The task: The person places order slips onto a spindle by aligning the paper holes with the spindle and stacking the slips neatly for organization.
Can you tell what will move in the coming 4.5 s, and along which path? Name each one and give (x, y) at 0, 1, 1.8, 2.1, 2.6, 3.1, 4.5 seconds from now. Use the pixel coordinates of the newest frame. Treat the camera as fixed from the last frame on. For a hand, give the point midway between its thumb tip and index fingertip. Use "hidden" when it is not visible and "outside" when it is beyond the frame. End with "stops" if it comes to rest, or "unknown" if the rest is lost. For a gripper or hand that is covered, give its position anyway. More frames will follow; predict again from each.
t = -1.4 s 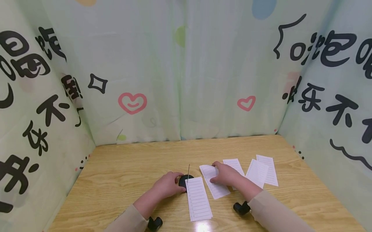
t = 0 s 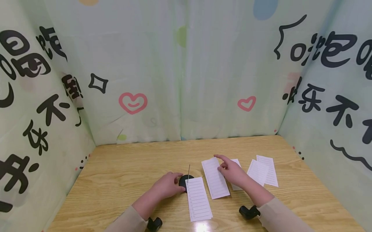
white lined order slip: (216, 179) (210, 176) (204, 182) (203, 182) (201, 183) stops
left hand: (189, 180) (191, 170) (196, 162) (195, 163) (195, 163) (194, 163) (192, 164)
right hand: (220, 160) (217, 157) (210, 161) (209, 162) stops

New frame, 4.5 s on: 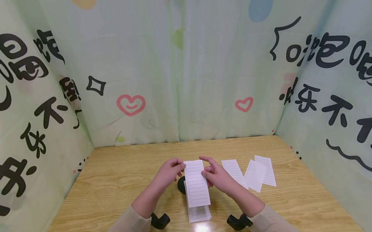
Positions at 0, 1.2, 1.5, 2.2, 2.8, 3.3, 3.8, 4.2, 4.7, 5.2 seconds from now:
white lined order slip: (197, 184) (198, 191) (198, 195) (199, 199) stops
left hand: (190, 164) (190, 173) (191, 177) (189, 183) stops
right hand: (205, 163) (204, 172) (203, 177) (203, 183) (204, 181) (218, 173) (235, 164) (239, 162) (239, 165) (238, 165)

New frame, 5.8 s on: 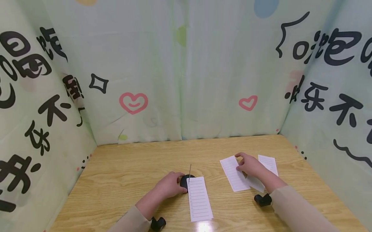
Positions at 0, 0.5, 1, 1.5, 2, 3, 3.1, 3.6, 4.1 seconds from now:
white lined order slip: (234, 174) (230, 172) (226, 173) (221, 173) (216, 176) (209, 182) (209, 182) (206, 184) (204, 185)
left hand: (191, 181) (191, 182) (191, 181) (191, 181) (191, 181) (190, 179) (190, 177) (194, 164) (197, 162)
right hand: (240, 162) (237, 158) (234, 155) (230, 156) (224, 157) (217, 160) (217, 161) (214, 162) (212, 163)

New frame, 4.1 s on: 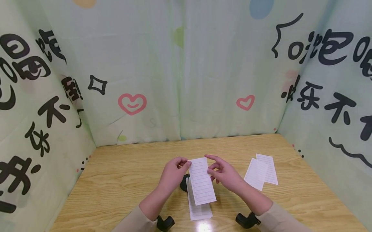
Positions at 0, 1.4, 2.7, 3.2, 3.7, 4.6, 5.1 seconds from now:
white lined order slip: (202, 181) (199, 182) (199, 191) (199, 196) stops
left hand: (196, 161) (193, 161) (193, 169) (192, 175) (192, 179) (189, 177) (190, 180)
right hand: (210, 162) (209, 164) (207, 172) (205, 178) (205, 180) (210, 179) (228, 174)

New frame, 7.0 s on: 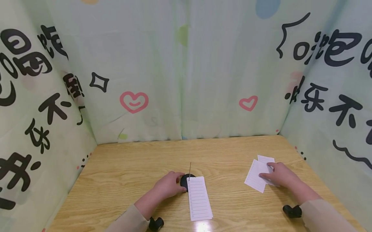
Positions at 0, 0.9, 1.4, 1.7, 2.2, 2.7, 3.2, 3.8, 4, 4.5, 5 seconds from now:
white lined order slip: (256, 176) (256, 178) (250, 180) (249, 180) (248, 183) (247, 181) (246, 180) (242, 178) (239, 178) (229, 176) (217, 176)
white lined order slip: (267, 160) (264, 161) (254, 161) (254, 161) (246, 162) (254, 173) stops
right hand: (267, 168) (263, 170) (255, 172) (252, 172) (251, 170) (253, 167) (253, 164) (248, 161) (245, 160) (235, 157) (222, 158)

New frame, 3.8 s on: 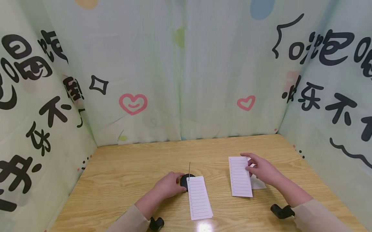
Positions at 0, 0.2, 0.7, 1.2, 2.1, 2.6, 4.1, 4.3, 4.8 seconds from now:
white lined order slip: (240, 177) (237, 176) (226, 174) (215, 175) (206, 178) (201, 180) stops
left hand: (190, 181) (190, 181) (190, 181) (190, 181) (190, 172) (194, 160) stops
right hand: (246, 160) (244, 159) (233, 157) (221, 157) (212, 160) (207, 161) stops

